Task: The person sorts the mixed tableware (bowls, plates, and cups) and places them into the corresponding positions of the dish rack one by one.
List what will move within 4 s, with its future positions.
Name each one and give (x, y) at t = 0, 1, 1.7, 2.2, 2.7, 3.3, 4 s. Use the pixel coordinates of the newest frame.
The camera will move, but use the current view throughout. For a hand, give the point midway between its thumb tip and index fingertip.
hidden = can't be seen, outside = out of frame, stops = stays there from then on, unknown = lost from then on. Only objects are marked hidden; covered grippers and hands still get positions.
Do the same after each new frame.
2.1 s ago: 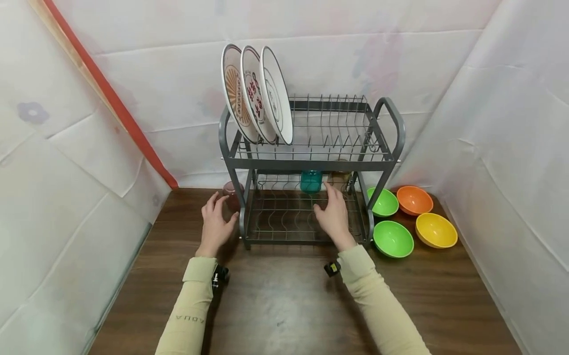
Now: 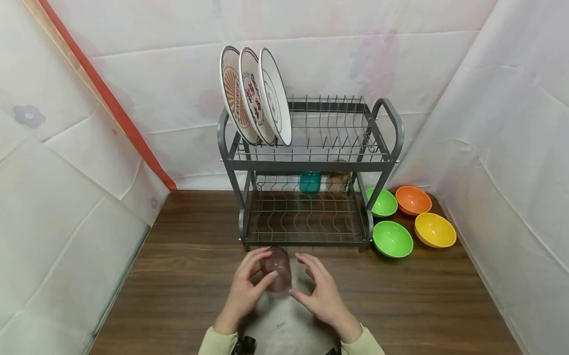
pink glass cup: (276, 269) (295, 225) (281, 180) (278, 180) stops
left hand: (265, 266) (271, 263) (276, 271) (275, 273) (274, 273) (275, 272) (280, 274)
right hand: (286, 275) (291, 223) (272, 179) (272, 173) (272, 179) (297, 222) (379, 251)

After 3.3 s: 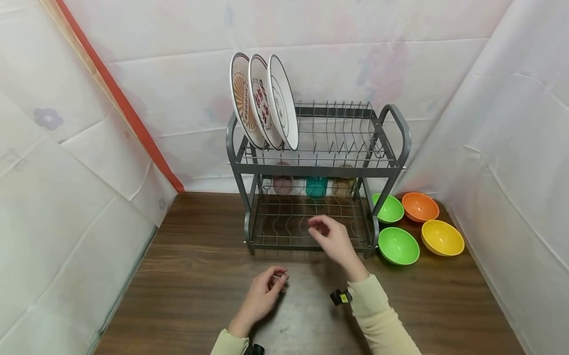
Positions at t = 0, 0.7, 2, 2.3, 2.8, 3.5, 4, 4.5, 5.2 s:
green plastic bowl: (398, 247) (398, 247) (390, 268) (353, 282) (328, 278) (331, 231) (332, 220) (339, 215) (350, 216)
left hand: (280, 276) (285, 278) (279, 276) (298, 281) (319, 294) (328, 243) (332, 230) (343, 233) (357, 236)
right hand: (302, 226) (385, 257) (375, 280) (346, 293) (324, 299) (353, 272) (353, 273) (353, 272) (360, 274)

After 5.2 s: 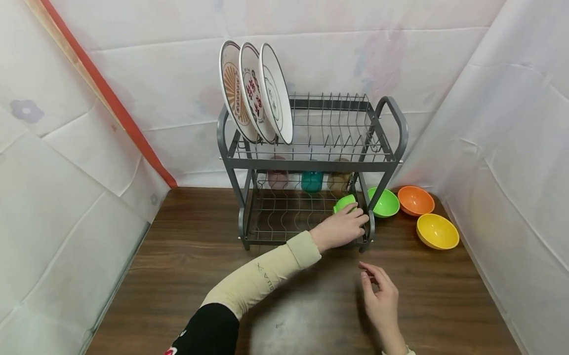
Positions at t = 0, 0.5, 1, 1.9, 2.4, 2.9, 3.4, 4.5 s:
yellow plastic bowl: (437, 232) (437, 232) (437, 232) (437, 232) (420, 246) (360, 278) (320, 293) (318, 217)
left hand: (353, 232) (359, 230) (349, 230) (303, 266) (271, 268) (301, 278) (314, 302) (316, 228)
right hand: (355, 270) (367, 267) (401, 258) (425, 248) (417, 260) (360, 288) (318, 307) (349, 280)

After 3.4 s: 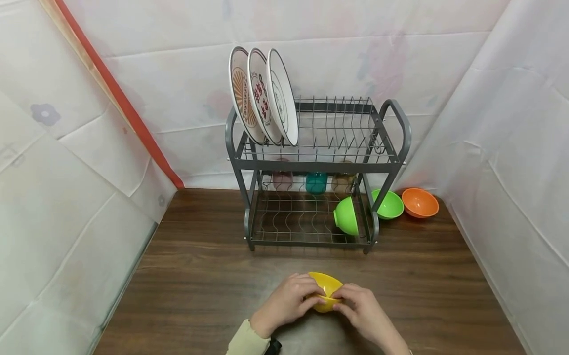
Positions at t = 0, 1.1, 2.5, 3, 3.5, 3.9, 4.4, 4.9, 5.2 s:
yellow plastic bowl: (325, 292) (322, 217) (331, 217) stops
green plastic bowl: (389, 204) (389, 204) (389, 204) (388, 205) (392, 211) (401, 235) (374, 273) (330, 284) (322, 269)
left hand: (319, 301) (321, 228) (333, 273) (327, 317) (305, 314) (293, 304) (299, 283) (325, 293) (321, 282)
right hand: (324, 306) (354, 280) (390, 249) (381, 221) (377, 226) (385, 243) (368, 279) (328, 301) (330, 288)

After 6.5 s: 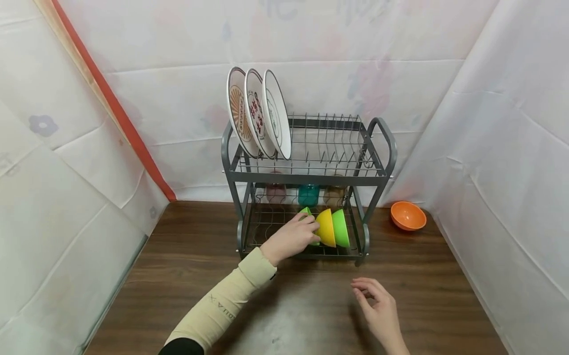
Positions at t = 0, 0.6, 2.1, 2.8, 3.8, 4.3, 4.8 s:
orange plastic bowl: (408, 216) (408, 216) (407, 215) (406, 247) (308, 295) (296, 271) (285, 230)
left hand: (311, 241) (311, 241) (320, 338) (273, 304) (308, 301) (295, 284) (283, 244)
right hand: (346, 289) (345, 286) (394, 227) (388, 254) (308, 306) (317, 292) (327, 289)

